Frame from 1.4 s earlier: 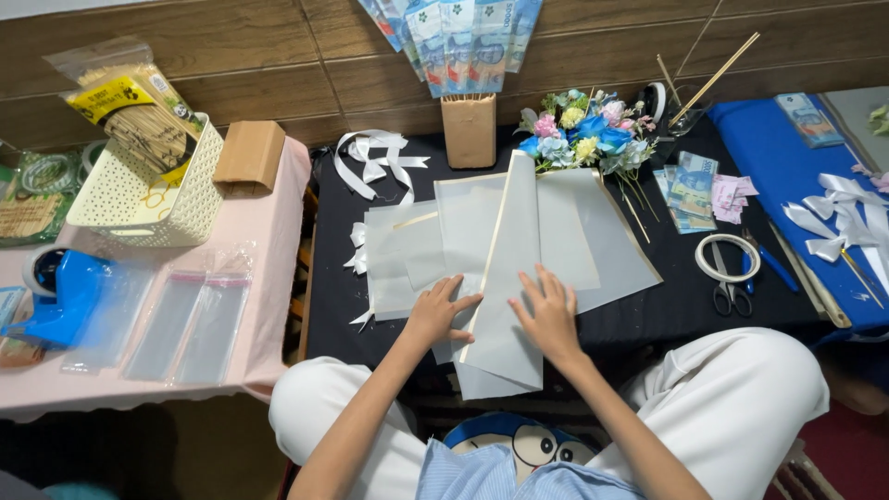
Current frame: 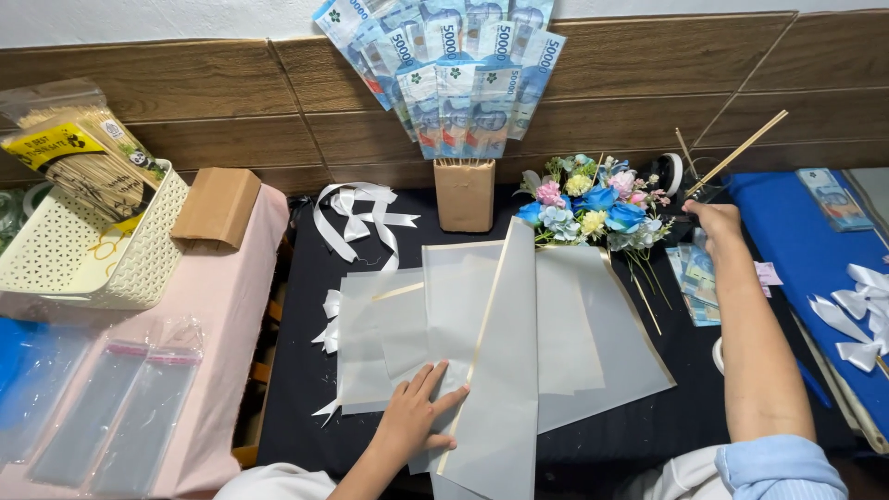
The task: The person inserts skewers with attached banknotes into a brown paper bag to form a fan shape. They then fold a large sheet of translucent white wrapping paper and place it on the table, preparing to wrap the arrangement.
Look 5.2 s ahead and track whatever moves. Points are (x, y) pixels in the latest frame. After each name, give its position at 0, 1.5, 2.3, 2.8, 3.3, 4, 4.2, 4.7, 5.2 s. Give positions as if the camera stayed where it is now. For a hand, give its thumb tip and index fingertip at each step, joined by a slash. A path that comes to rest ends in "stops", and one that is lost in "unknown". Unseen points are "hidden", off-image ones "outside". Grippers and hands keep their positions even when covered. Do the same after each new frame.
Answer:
left hand: (452, 450)/(465, 386) (452, 445)/(466, 382) (457, 448)/(469, 392) (457, 449)/(466, 395) (458, 450)/(465, 397) (459, 453)/(465, 400) (460, 452)/(462, 395) (457, 456)/(464, 390) (467, 429)/(469, 391)
right hand: (688, 204)/(686, 208) (687, 233)/(683, 236) (480, 383)/(458, 343) (476, 385)/(452, 341) (475, 384)/(450, 341) (477, 386)/(451, 340) (476, 383)/(456, 342) (482, 391)/(458, 347) (542, 381)/(552, 379)

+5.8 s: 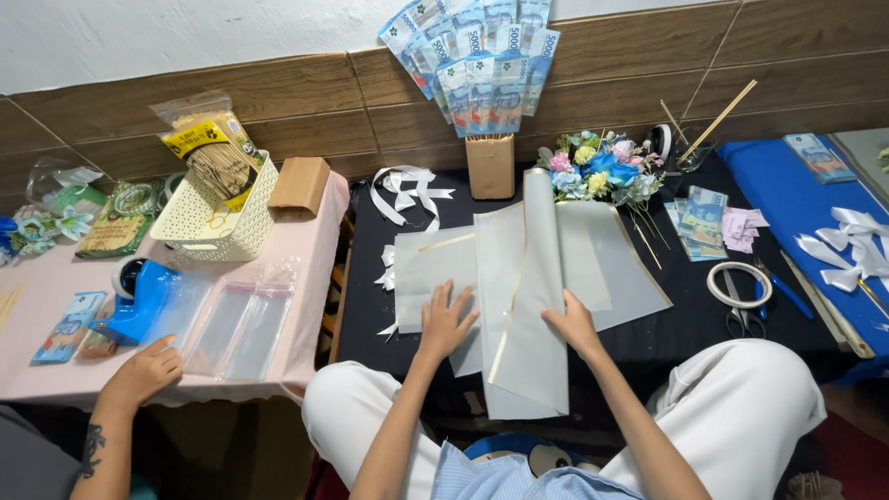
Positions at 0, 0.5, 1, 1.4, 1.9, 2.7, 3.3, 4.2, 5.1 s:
translucent white wrapping sheet with gold edge: (525, 299) (610, 262) (606, 247) (606, 241) (596, 248) (569, 250) (563, 258) (552, 254) (540, 253)
translucent white wrapping sheet with gold edge: (590, 267) (491, 280) (496, 281) (490, 279) (459, 275) (485, 300) (491, 299) (455, 299) (451, 284)
left hand: (477, 311)/(472, 288) (461, 272)/(449, 237) (451, 274)/(446, 247) (432, 255)/(437, 251) (365, 281)/(360, 280) (414, 336)/(410, 327) (435, 344)/(431, 334) (429, 354)/(414, 352) (439, 332)/(417, 332)
right hand: (541, 310)/(550, 298) (628, 278)/(637, 267) (625, 270)/(640, 252) (625, 266)/(635, 249) (622, 267)/(632, 252) (597, 290)/(615, 270) (515, 356)/(509, 331) (511, 349)/(477, 348) (469, 376)/(458, 352)

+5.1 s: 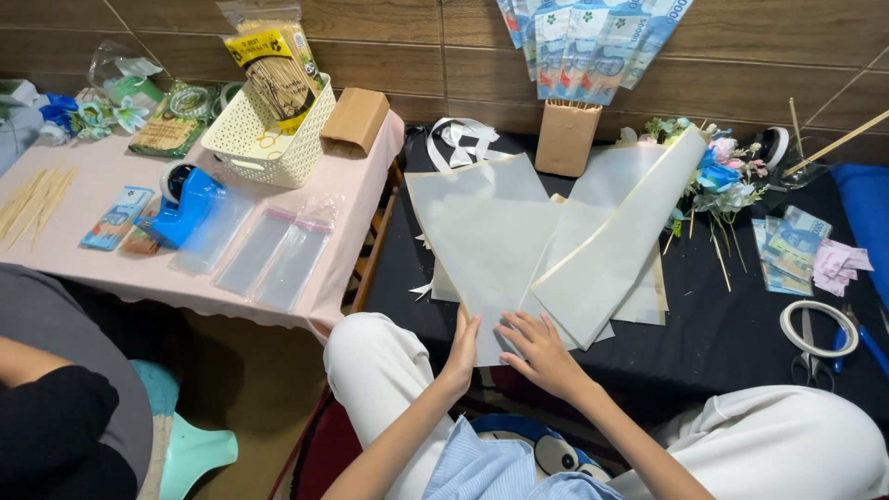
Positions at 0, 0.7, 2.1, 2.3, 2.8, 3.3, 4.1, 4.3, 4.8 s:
translucent white wrapping sheet with gold edge: (611, 243) (612, 245) (644, 244) stops
translucent white wrapping sheet with gold edge: (497, 253) (498, 259) (501, 269) (493, 268) (502, 260) (505, 267) (500, 270) stops
left hand: (481, 304)/(456, 297) (488, 315)/(468, 292) (453, 334)/(425, 298) (458, 333)/(426, 301) (497, 302)/(469, 279) (537, 314)/(527, 287) (535, 335)/(534, 305) stops
right hand: (501, 355)/(494, 328) (504, 391)/(506, 337) (593, 345)/(591, 312) (549, 359)/(547, 324) (522, 341)/(522, 335) (566, 317)/(572, 318) (570, 332)/(562, 309) (561, 329)/(547, 309) (562, 324)/(553, 311)

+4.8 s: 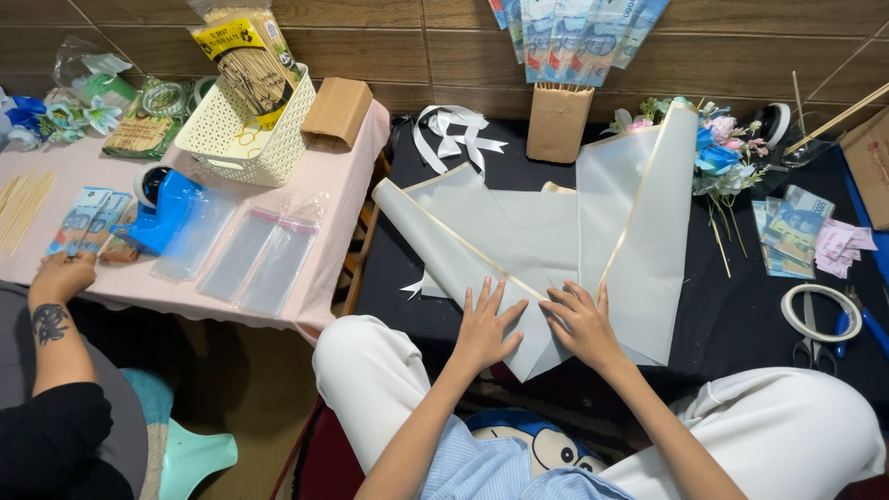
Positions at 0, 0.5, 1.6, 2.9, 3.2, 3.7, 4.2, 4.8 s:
translucent white wrapping sheet with gold edge: (483, 267) (485, 266) (493, 260) (488, 262) (487, 262) (491, 260) (491, 261) (503, 262)

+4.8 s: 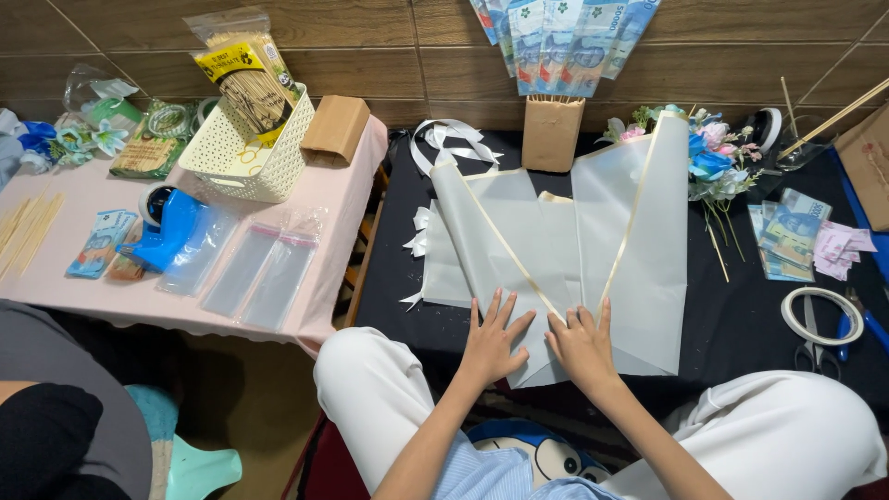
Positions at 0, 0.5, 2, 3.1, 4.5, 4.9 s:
right hand: (548, 332)/(553, 318) (538, 320)/(534, 300) (535, 320)/(533, 299) stops

